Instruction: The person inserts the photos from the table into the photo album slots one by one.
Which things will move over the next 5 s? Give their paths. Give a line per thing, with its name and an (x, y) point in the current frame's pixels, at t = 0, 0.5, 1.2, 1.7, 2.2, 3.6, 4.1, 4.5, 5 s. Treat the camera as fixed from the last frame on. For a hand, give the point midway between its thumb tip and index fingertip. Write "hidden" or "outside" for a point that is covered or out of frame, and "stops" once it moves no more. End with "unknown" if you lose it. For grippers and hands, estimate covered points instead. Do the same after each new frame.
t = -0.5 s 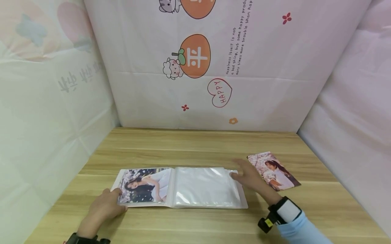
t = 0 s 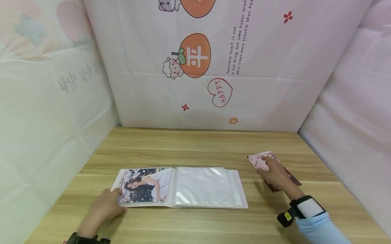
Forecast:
photo of ponytailed girl with pink blossoms: (273, 170) (273, 170) (272, 171) (274, 173) (274, 171) (254, 162) (233, 168) (230, 174) (219, 180)
left hand: (127, 202) (128, 202) (128, 202) (129, 204) (129, 204) (146, 197) (167, 184) (184, 171) (190, 164)
right hand: (263, 164) (279, 171) (284, 177) (287, 179) (292, 174) (269, 167) (249, 172) (244, 176) (235, 182)

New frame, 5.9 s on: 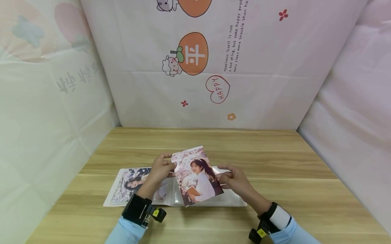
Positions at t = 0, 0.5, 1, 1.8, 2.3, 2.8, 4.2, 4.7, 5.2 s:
photo of ponytailed girl with pink blossoms: (196, 176) (187, 177) (182, 178) (161, 171) (149, 172) (148, 175) (155, 180) (166, 182) (174, 183)
left hand: (178, 160) (168, 162) (165, 165) (144, 169) (132, 174) (132, 179) (133, 183) (144, 184) (151, 184)
right hand: (222, 172) (235, 175) (237, 183) stops

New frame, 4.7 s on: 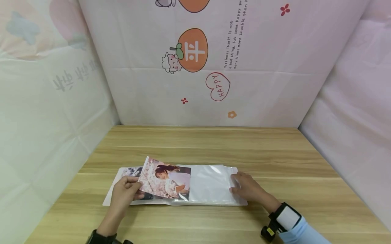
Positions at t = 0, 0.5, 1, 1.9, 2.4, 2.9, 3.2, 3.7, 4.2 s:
photo of ponytailed girl with pink blossoms: (165, 180) (173, 181) (179, 182) (194, 183) (199, 182) (203, 182) stops
left hand: (143, 181) (150, 182) (157, 182) (172, 186) (177, 187) (182, 188) (178, 186) (151, 180) (128, 183)

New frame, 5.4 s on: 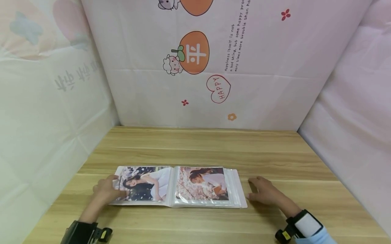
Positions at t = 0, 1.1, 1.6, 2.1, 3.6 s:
white photo album with clear sleeves: (175, 186) (174, 183) (176, 180) (185, 180) hidden
left hand: (125, 185) (114, 164) (128, 160) (159, 168) unknown

